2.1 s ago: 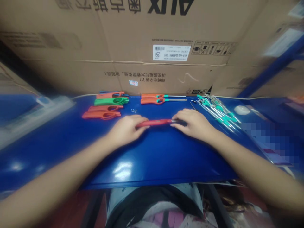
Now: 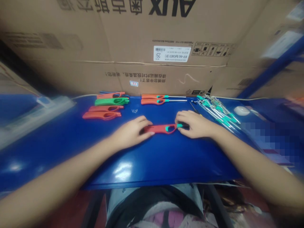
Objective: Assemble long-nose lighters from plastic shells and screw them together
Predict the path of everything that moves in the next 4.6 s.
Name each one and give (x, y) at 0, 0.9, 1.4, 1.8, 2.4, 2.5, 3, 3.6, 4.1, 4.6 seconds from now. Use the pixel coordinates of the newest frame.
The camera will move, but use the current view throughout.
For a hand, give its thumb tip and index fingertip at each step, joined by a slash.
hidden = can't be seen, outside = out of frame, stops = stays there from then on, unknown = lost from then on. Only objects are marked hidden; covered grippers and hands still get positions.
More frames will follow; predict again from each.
red long-nose lighter: (164, 129) (165, 130) (164, 131) (171, 136) stops
black and yellow screwdriver: hidden (177, 105) (156, 108) (177, 100) (183, 112) (183, 113) (183, 113) (184, 114) (192, 112) (182, 120)
small teal collar: (180, 125) (181, 126) (185, 130) (188, 133) hidden hidden hidden hidden hidden hidden
left hand: (153, 130)/(153, 124) (154, 136)/(154, 128) (154, 137)/(157, 128) (159, 143)/(163, 133) (160, 133)/(159, 126) (159, 133)/(159, 129) (160, 134)/(160, 135) (160, 137)/(161, 140) (161, 139)/(161, 143) (162, 145)/(164, 146)
right hand: (178, 125)/(178, 125) (178, 109)/(170, 104) (155, 109)/(150, 109) (179, 98)/(176, 97) (180, 101)/(181, 112) (180, 101)/(181, 112) (180, 102)/(181, 112) (180, 104)/(182, 113) (177, 108)/(185, 106) (168, 134)/(175, 106)

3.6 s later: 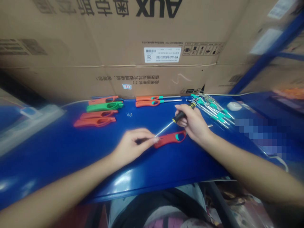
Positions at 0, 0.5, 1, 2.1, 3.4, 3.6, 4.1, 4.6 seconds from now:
red long-nose lighter: (171, 138) (170, 138) (168, 138) (166, 138) (168, 139) (169, 139) (177, 130) (176, 132)
black and yellow screwdriver: (180, 115) (186, 115) (176, 123) (171, 122) (169, 120) (163, 120) (171, 114) (172, 112)
left hand: (158, 141)/(159, 143) (159, 142)/(159, 146) (160, 148)/(163, 149) (158, 149)/(162, 137) (160, 149)/(163, 138) (162, 150)/(163, 138) (169, 141)/(170, 132) (169, 141)/(171, 131)
right hand: (175, 105)/(178, 114) (172, 110)/(181, 107) (166, 138)/(170, 109) (164, 134)/(172, 108) (166, 124)/(160, 106) (161, 124)/(151, 108) (170, 108)/(164, 102) (174, 109)/(163, 103)

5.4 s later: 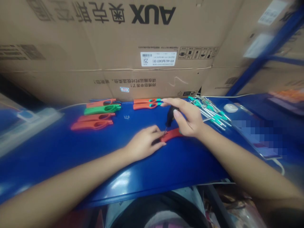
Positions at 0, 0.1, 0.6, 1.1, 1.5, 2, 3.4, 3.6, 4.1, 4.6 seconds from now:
red long-nose lighter: (173, 134) (173, 134) (169, 136) (170, 135) (172, 134) (175, 133) (170, 136) (170, 136) (172, 135) (167, 137)
black and yellow screwdriver: (170, 116) (168, 115) (172, 120) (169, 119) (171, 117) (171, 114) (170, 123) (172, 124) (171, 119) (169, 121)
right hand: (174, 111)/(162, 103) (169, 113)/(161, 103) (163, 122)/(160, 115) (166, 117)/(156, 111) (170, 115)/(157, 106) (168, 109)/(160, 99) (167, 122)/(155, 113) (165, 121)/(160, 115) (164, 115)/(161, 109) (163, 122)/(154, 114)

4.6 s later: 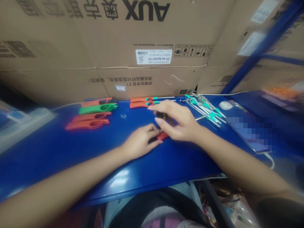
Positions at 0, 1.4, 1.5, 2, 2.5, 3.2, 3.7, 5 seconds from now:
red long-nose lighter: (164, 135) (142, 101) (142, 100) (144, 98) stops
black and yellow screwdriver: (162, 118) (187, 97) hidden hidden hidden (195, 111) stops
green lighter shell half: hidden hidden hidden hidden hidden (108, 105) (109, 98) (151, 126)
left hand: (162, 141)/(162, 136) (132, 106)/(132, 105) (132, 103)/(132, 101) (136, 99)/(137, 96) (115, 104)/(114, 103) (109, 110)/(108, 107) (112, 105)/(112, 101) (143, 130)/(144, 121)
right hand: (159, 120)/(150, 112) (184, 99)/(183, 97) (182, 104)/(181, 101) (188, 116)/(182, 108) (181, 118)/(177, 113) (168, 126)/(161, 120) (165, 138)/(159, 122) (166, 128)/(167, 126)

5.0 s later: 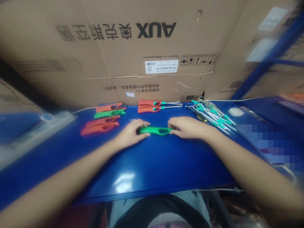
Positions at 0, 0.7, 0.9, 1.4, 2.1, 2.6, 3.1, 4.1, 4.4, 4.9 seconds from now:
green lighter shell half: (158, 132) (161, 117) (165, 108) (164, 138) (161, 140) (159, 142) (161, 141) (154, 140) stops
metal nozzle tube with wires: hidden hidden hidden hidden hidden hidden hidden (205, 100) (183, 108) (167, 124)
left hand: (150, 134)/(151, 126) (149, 134)/(149, 118) (149, 133)/(149, 123) (148, 131)/(148, 126) (149, 138)/(153, 130) (148, 142)/(155, 136) (149, 141)/(155, 135) (150, 146)/(155, 141) (149, 141)/(151, 127) (148, 134)/(150, 121)
right hand: (171, 133)/(173, 131) (178, 112)/(180, 114) (181, 110)/(184, 113) (179, 137)/(188, 140) (170, 137)/(166, 134) (168, 136)/(168, 136) (185, 113)/(184, 113) (206, 104)/(208, 104) (185, 113)/(188, 113) (169, 127)/(169, 127)

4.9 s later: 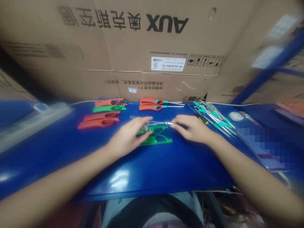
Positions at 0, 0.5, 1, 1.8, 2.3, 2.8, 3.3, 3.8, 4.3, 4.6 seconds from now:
metal nozzle tube with wires: (170, 124) (171, 125) (173, 135) (174, 139) (174, 138) (173, 138) (172, 139) (169, 140) (162, 142) (163, 141)
left hand: (150, 132)/(153, 120) (150, 133)/(156, 125) (152, 133)/(154, 131) (151, 139)/(156, 137) (151, 139)/(155, 137) (152, 139)/(155, 137) (152, 139)/(156, 138) (153, 139)/(156, 138) (152, 140)/(157, 139) (153, 138)/(155, 138)
right hand: (172, 127)/(171, 127) (173, 129)/(171, 129) (175, 138)/(175, 139) (178, 141)/(179, 142) (177, 140)/(176, 141) (177, 139)/(177, 140) (170, 139)/(173, 140) (170, 142)/(167, 140) (163, 144)/(163, 144) (164, 141)/(164, 143)

